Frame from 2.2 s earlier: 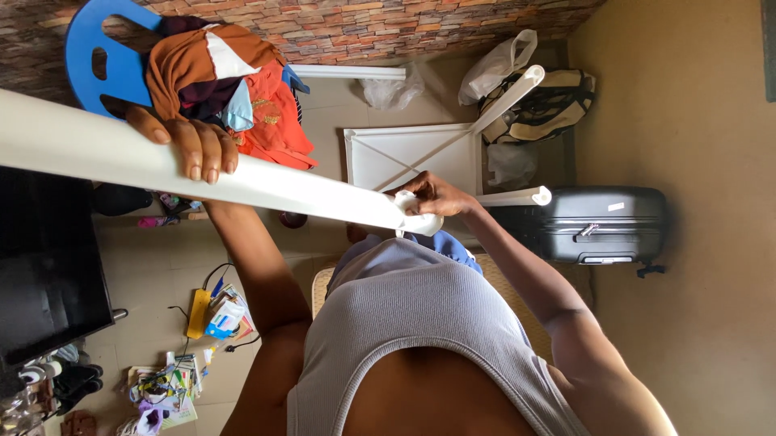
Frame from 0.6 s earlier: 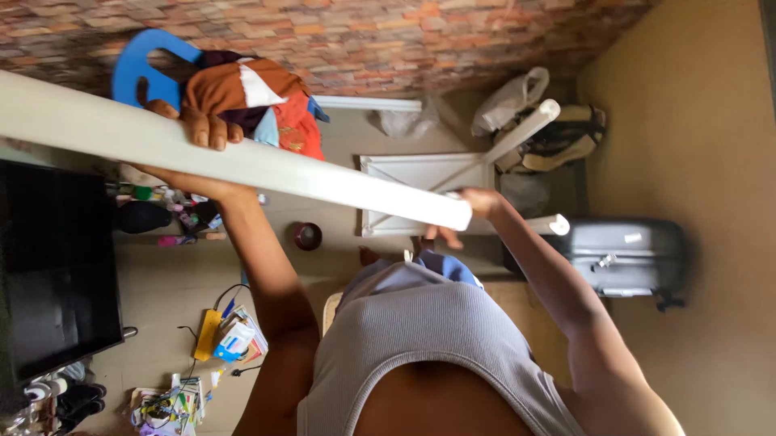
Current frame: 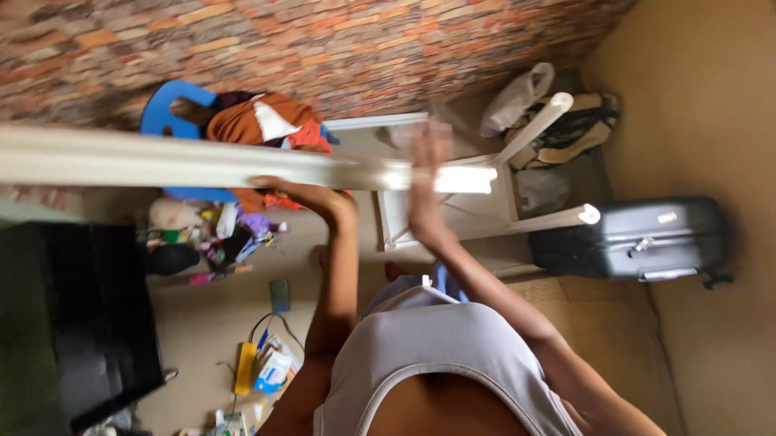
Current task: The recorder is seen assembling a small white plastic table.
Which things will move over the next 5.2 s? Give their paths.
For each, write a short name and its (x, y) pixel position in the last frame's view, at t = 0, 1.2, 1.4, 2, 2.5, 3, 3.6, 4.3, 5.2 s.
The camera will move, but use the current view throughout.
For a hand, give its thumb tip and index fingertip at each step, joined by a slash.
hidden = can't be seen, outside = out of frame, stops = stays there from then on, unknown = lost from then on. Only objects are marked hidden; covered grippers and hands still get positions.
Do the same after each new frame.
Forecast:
white plastic table leg: (285, 168) (298, 167) (302, 177) (310, 173) (306, 171) (355, 110) (384, 92) (383, 87) (373, 88)
white plastic table leg: (370, 121) (370, 121) (370, 121) (343, 113) (345, 98) (442, 99) (439, 117) (414, 105) (417, 107)
small white wiping cloth: (400, 173) hidden hidden hidden hidden (463, 133) hidden hidden hidden
left hand: (263, 187)/(262, 164) (298, 171)/(296, 172) (305, 181)/(300, 179) (302, 199)/(296, 193) (299, 187)/(294, 188) (359, 117)/(363, 111) (380, 91)/(377, 84) (387, 95)/(373, 84) (382, 91)/(373, 81)
right hand: (407, 178)/(417, 137) (445, 203)/(446, 200) (404, 183)/(410, 180) (331, 132)/(325, 120) (352, 126)/(349, 110) (452, 124)/(467, 125) (445, 155)/(456, 151) (422, 146)/(433, 141) (423, 147)/(434, 142)

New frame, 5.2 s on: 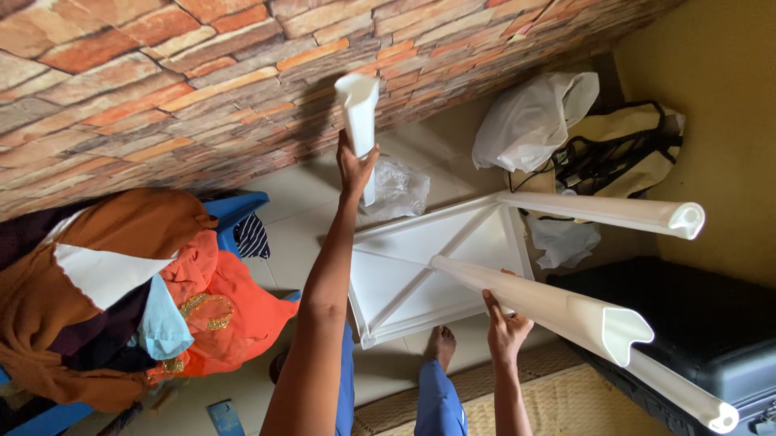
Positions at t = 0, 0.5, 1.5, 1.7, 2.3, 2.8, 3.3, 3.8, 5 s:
white plastic table leg: (363, 143) (359, 135) (409, 268) stops
white plastic table leg: (515, 293) (518, 299) hidden hidden hidden hidden hidden hidden (290, 372)
small white wiping cloth: hidden hidden outside hidden hidden hidden hidden hidden (370, 196)
left hand: (378, 146)/(360, 129) (378, 140)/(342, 115) outside outside outside outside unknown
right hand: (488, 291)/(507, 274) (490, 293)/(508, 276) outside unknown

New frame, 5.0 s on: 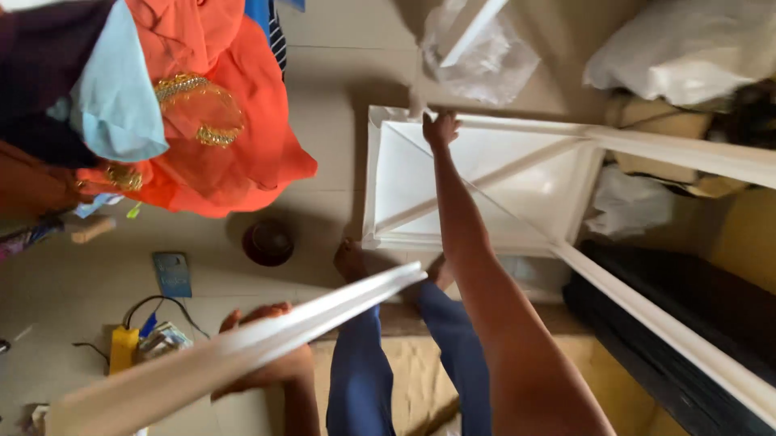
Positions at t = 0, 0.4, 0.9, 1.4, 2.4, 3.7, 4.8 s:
white plastic table leg: (285, 335) (289, 348) (328, 311) hidden hidden hidden hidden
small white wiping cloth: (420, 107) (422, 111) (735, 355) hidden hidden hidden hidden
left hand: (226, 380)/(238, 318) (237, 378)/(261, 320) (306, 351)/(312, 329) unknown
right hand: (424, 113)/(438, 105) (418, 117)/(422, 117) (725, 389)/outside unknown

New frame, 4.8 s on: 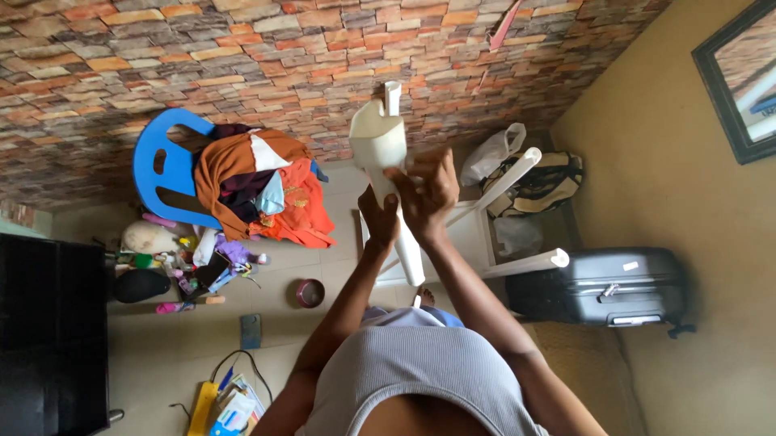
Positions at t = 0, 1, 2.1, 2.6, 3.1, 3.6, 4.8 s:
white plastic table leg: (390, 194) (387, 198) (383, 186) (387, 193) (391, 198) (393, 197) (383, 223)
small white wiping cloth: (412, 167) hidden (431, 162) (439, 175) (440, 172) hidden (480, 197)
left hand: (394, 195)/(391, 178) (383, 189)/(386, 185) (392, 185)/(388, 167) (399, 193)/(392, 186) (401, 193)/(394, 194) (404, 198)/(397, 186) (413, 229)/(400, 217)
right hand: (386, 169)/(411, 170) (378, 172)/(395, 178) (424, 158)/(436, 150) (434, 158)/(445, 151) (447, 139)/(456, 132) (436, 111)/(431, 117) (455, 182)/(428, 178)

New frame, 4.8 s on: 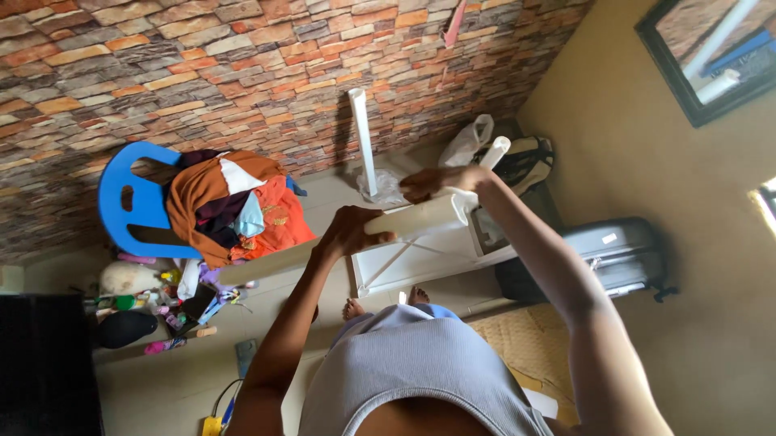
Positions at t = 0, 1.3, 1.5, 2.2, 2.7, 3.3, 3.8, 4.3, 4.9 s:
white plastic table leg: (364, 233) (374, 218) (364, 214) (336, 201) (349, 204) (322, 198) (317, 197) (281, 197) (279, 190)
small white wiping cloth: (456, 195) (315, 129) (304, 149) (273, 164) (351, 168) (371, 212) (371, 180) (364, 218) (388, 242)
left hand: (394, 235)/(380, 224) (323, 211)/(344, 188) (312, 212)/(344, 187) (304, 213)/(330, 181) (324, 213)/(340, 179) (328, 205)/(300, 145) (296, 208)/(295, 158) (250, 211)/(238, 165) (268, 181)/(249, 172)
right hand: (430, 184)/(404, 182) (327, 170)/(320, 155) (313, 163)/(317, 151) (337, 196)/(328, 178) (340, 176)/(332, 169) (361, 215)/(359, 202) (365, 179)/(358, 162) (359, 221)/(357, 207) (371, 260)/(378, 228)

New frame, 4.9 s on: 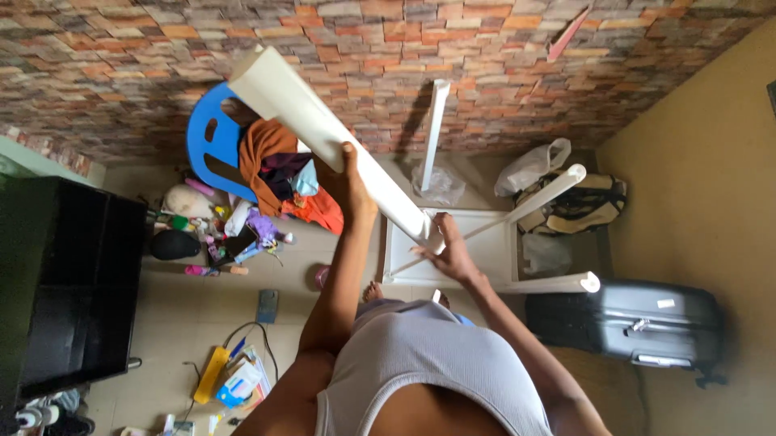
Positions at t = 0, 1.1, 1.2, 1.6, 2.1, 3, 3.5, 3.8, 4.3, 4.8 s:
white plastic table leg: (352, 157) (376, 185) (387, 183) (377, 161) (376, 180) (355, 140) (377, 178) (364, 167) (352, 179) (354, 178)
small white wiping cloth: (434, 237) (464, 103) (390, 103) (385, 132) (408, 199) (351, 142) (393, 196) (381, 192) (414, 223) (393, 216)
left hand: (347, 146)/(328, 134) (329, 180)/(385, 137) (375, 154)/(393, 140) (364, 161)/(389, 116) (352, 146)/(358, 122) (337, 159)/(347, 134) (318, 157)/(325, 134) (316, 159)/(327, 135) (278, 163)/(310, 124) (288, 178)/(307, 135)
right hand: (413, 249)/(429, 221) (466, 142)/(466, 120) (405, 156)/(404, 130) (376, 193)/(383, 147) (410, 219)/(410, 207) (350, 159)/(352, 140) (396, 207)/(391, 200) (383, 194)/(391, 159) (415, 229)/(421, 199) (376, 223)/(391, 171)

